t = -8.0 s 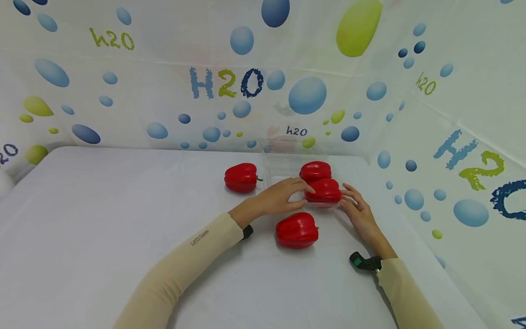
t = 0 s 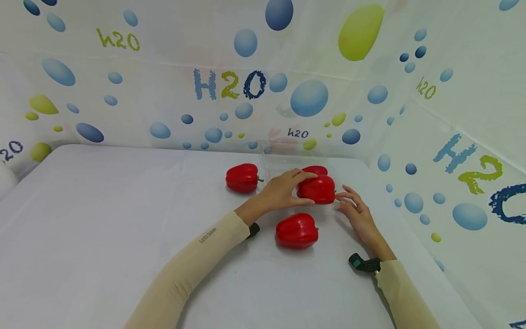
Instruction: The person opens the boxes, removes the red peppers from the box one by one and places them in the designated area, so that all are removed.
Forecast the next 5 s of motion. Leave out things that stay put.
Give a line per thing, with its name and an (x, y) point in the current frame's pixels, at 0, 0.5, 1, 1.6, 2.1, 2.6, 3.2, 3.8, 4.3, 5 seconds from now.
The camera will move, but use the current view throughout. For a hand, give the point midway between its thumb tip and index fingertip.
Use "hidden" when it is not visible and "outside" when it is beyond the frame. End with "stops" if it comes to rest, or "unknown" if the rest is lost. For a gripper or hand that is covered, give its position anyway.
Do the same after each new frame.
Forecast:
red bell pepper: (316, 190) (313, 189) (310, 189) (305, 188) (304, 189) (301, 190) (299, 191) (294, 191) (291, 192) (286, 195)
left hand: (308, 190) (304, 190) (301, 190) (296, 190) (294, 191) (291, 191) (288, 192) (285, 193) (281, 194) (275, 197)

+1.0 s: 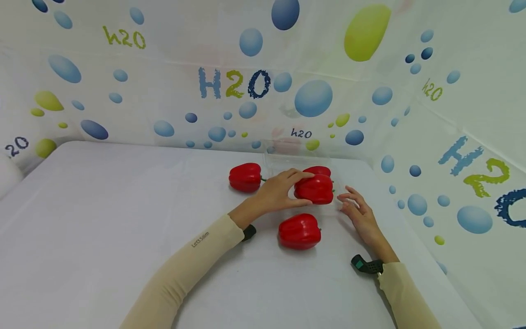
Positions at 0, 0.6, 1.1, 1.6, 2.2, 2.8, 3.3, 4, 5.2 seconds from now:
red bell pepper: (314, 189) (309, 189) (308, 190) (305, 190) (302, 191) (298, 191) (295, 192) (289, 195) (284, 200)
left hand: (304, 190) (299, 190) (298, 191) (294, 191) (292, 193) (288, 193) (285, 194) (279, 197) (273, 202)

